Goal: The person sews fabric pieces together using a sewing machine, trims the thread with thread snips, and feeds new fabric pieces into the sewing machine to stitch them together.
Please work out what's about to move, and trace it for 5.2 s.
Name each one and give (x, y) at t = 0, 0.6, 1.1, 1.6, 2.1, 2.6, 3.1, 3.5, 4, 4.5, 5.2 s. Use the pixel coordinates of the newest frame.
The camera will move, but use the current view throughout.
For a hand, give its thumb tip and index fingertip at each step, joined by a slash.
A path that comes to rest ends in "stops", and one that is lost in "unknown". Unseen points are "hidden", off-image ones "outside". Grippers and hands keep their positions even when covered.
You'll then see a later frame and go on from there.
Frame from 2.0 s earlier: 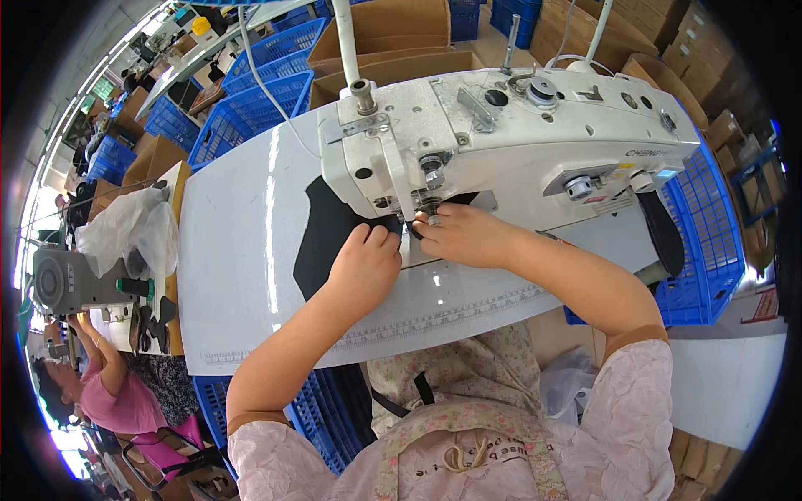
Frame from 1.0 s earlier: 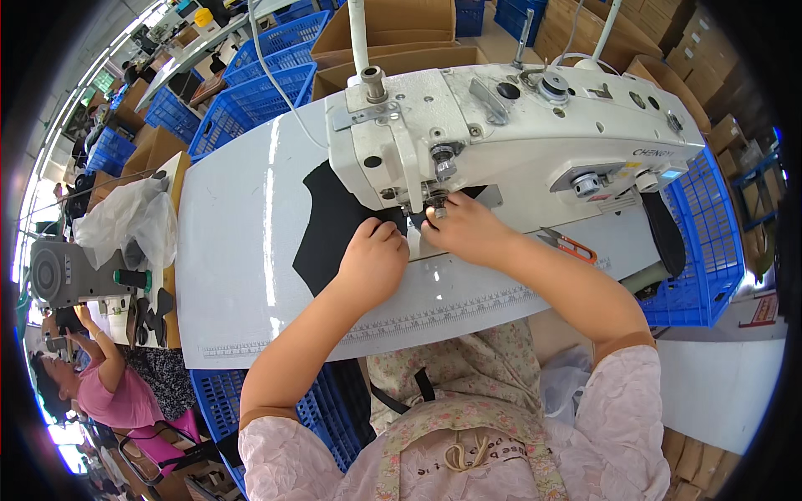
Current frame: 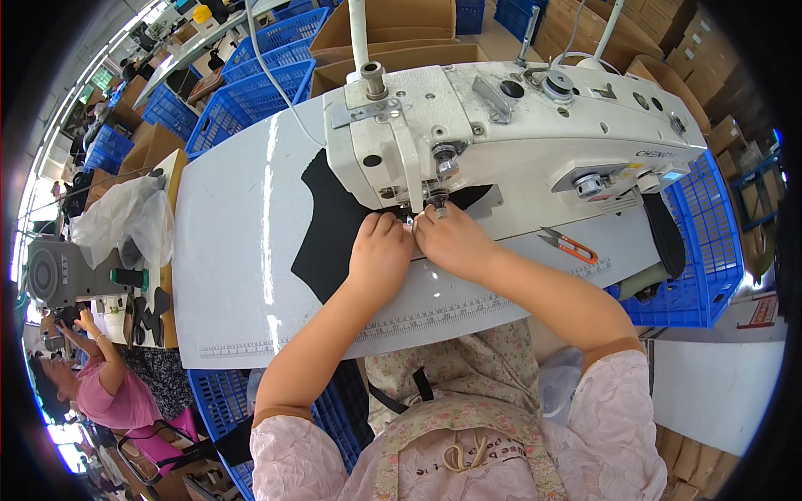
black and grey fabric piece: (338, 218) (334, 218) (334, 218) (339, 219) (348, 221) (353, 218) (354, 218) (357, 222) (366, 227) (373, 228) (374, 226)
left hand: (402, 246)/(403, 229) (389, 253)/(400, 228) (382, 261)/(383, 232) (392, 260)/(391, 246) (397, 265)/(398, 249) (401, 257)/(401, 239) (400, 261)/(396, 236) (397, 269)/(395, 244) (398, 274)/(399, 251) (395, 279)/(404, 254) (406, 269)/(407, 246)
right hand: (428, 238)/(429, 232) (457, 237)/(444, 226) (455, 222)/(441, 212) (446, 238)/(446, 232) (444, 238)/(444, 235) (433, 235)/(433, 230) (441, 235)/(430, 216) (440, 251)/(435, 241) (443, 252)/(439, 238) (444, 256)/(439, 240) (434, 249)/(435, 240)

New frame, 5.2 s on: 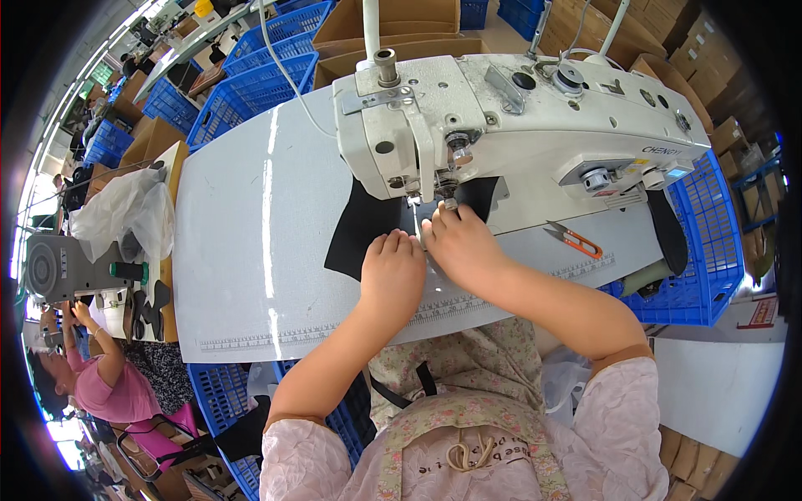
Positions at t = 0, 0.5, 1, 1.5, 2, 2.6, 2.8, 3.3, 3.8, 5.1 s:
black and grey fabric piece: (378, 218) (373, 212) (373, 210) (381, 211) (386, 212) (386, 207) (379, 205) (364, 204) (363, 204) (380, 214)
orange thread snips: (575, 240) (575, 240) (575, 240) (575, 240) (575, 240) (575, 240) (575, 240) (575, 240) (575, 240) (486, 211)
left hand: (410, 262)/(411, 239) (413, 247)/(411, 228) (414, 247)/(412, 229) (406, 261)/(408, 229) (403, 253)/(411, 237) (403, 241)/(412, 232) (403, 237)/(410, 229) (404, 228)/(409, 219) (408, 228)/(412, 214) (434, 229)/(436, 219)
right hand: (439, 242)/(440, 233) (438, 234)/(433, 216) (438, 239)/(438, 234) (448, 243)/(447, 231) (444, 250)/(442, 237) (436, 241)/(434, 230) (433, 239)/(430, 226) (430, 238)/(427, 226) (489, 274)/(477, 257) (488, 218)/(493, 213)

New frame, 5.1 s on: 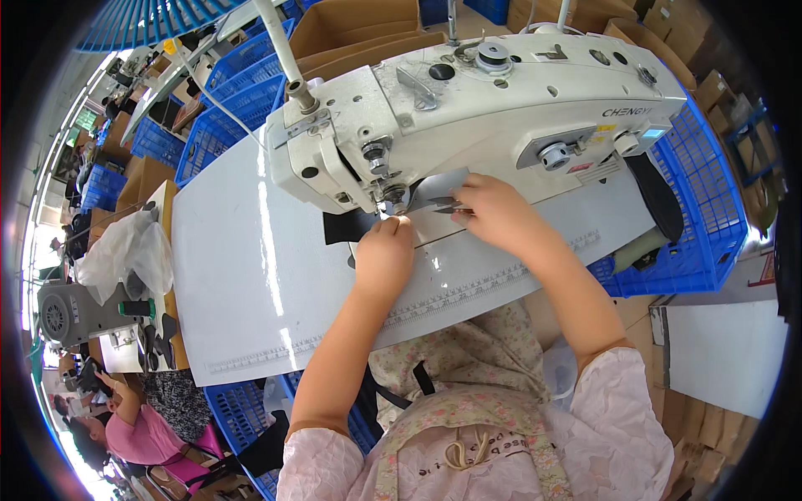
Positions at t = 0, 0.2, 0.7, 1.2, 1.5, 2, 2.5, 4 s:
black and grey fabric piece: (351, 225) (348, 227) (346, 228) (352, 228) (352, 228) (347, 218) (336, 218) (334, 216)
orange thread snips: (454, 207) (429, 213) (413, 212) (453, 215) (457, 212) (510, 220) stops
left hand: (407, 231)/(407, 222) (404, 232)/(402, 224) (402, 235)/(401, 228) (393, 289)/(397, 281) (373, 324)/(383, 303) (373, 247)/(378, 233) (373, 236)/(377, 229) (378, 236)/(387, 221)
right hand: (457, 212)/(462, 207) (446, 222)/(443, 213) (434, 220)/(424, 206) (470, 226)/(460, 208) (471, 235)/(457, 218) (424, 222)/(418, 217) (418, 226)/(417, 226) (419, 206)/(422, 202)

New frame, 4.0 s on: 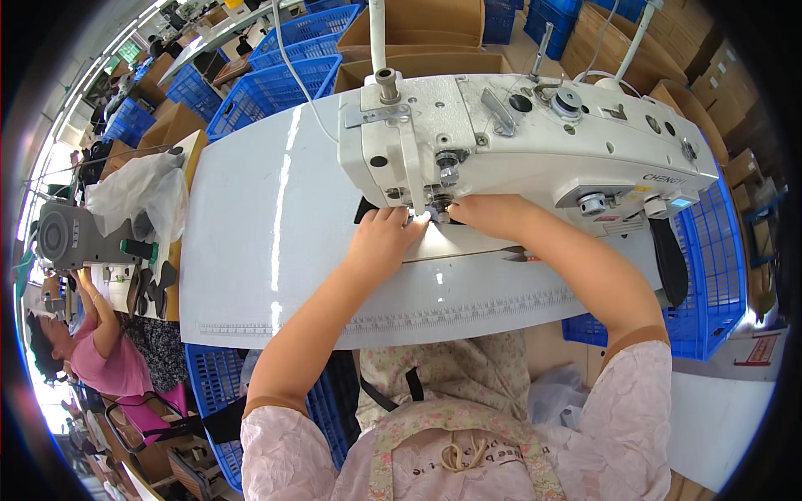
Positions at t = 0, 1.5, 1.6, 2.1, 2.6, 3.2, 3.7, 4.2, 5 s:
black and grey fabric piece: (368, 207) (369, 204) (368, 204) (373, 200) (413, 213) (401, 214) (390, 215) stops
left hand: (406, 236)/(418, 224) (404, 232)/(412, 224) (403, 233)/(413, 224) (397, 232)/(407, 220) (394, 227)/(403, 217) (375, 201)/(383, 193) (387, 233)/(397, 221) (392, 237)/(398, 225) (401, 246)/(405, 233)
right hand: (454, 218)/(456, 214) (442, 233)/(439, 228) (441, 235)/(432, 225) (434, 241)/(435, 238) (426, 242)/(424, 236) (433, 241)/(432, 232) (455, 227)/(452, 222) (452, 232)/(446, 227) (440, 241)/(440, 237)

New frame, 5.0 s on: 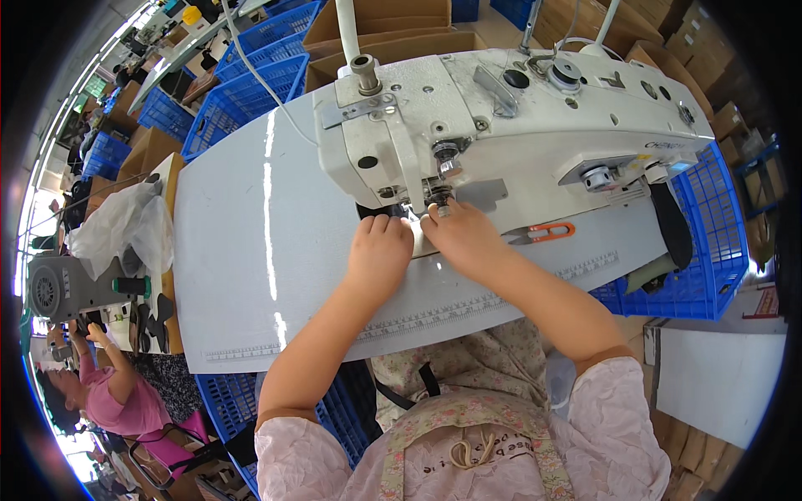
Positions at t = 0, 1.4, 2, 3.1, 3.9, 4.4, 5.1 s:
black and grey fabric piece: (383, 210) (396, 213) (400, 212) hidden hidden hidden hidden
left hand: (398, 243)/(400, 230) (395, 250)/(400, 236) (396, 241)/(403, 224) (391, 233)/(397, 215) (389, 226)/(392, 214) (385, 227)/(389, 215) (377, 210)/(381, 201)

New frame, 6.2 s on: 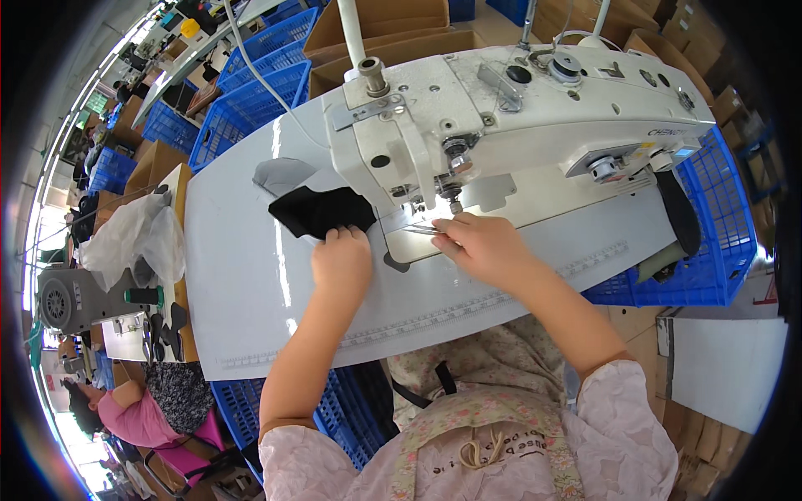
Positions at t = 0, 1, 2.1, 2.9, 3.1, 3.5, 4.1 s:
black and grey fabric piece: (318, 203) (324, 207) (324, 332) (355, 379) (352, 363) (363, 354) (330, 317)
orange thread snips: (429, 229) (397, 217) (421, 259) (476, 338) (475, 288) (460, 266) (449, 264)
left hand: (353, 248)/(350, 235) (363, 246)/(358, 228) (245, 368)/(257, 336) (299, 440)/(311, 344) (272, 425)/(280, 352) (276, 378)/(293, 335) (267, 349)/(280, 325)
right hand: (446, 240)/(440, 226) (418, 228)/(405, 210) (392, 300)/(408, 257) (424, 348)/(442, 312) (437, 307)/(452, 284) (442, 282)/(450, 273) (434, 278)/(419, 271)

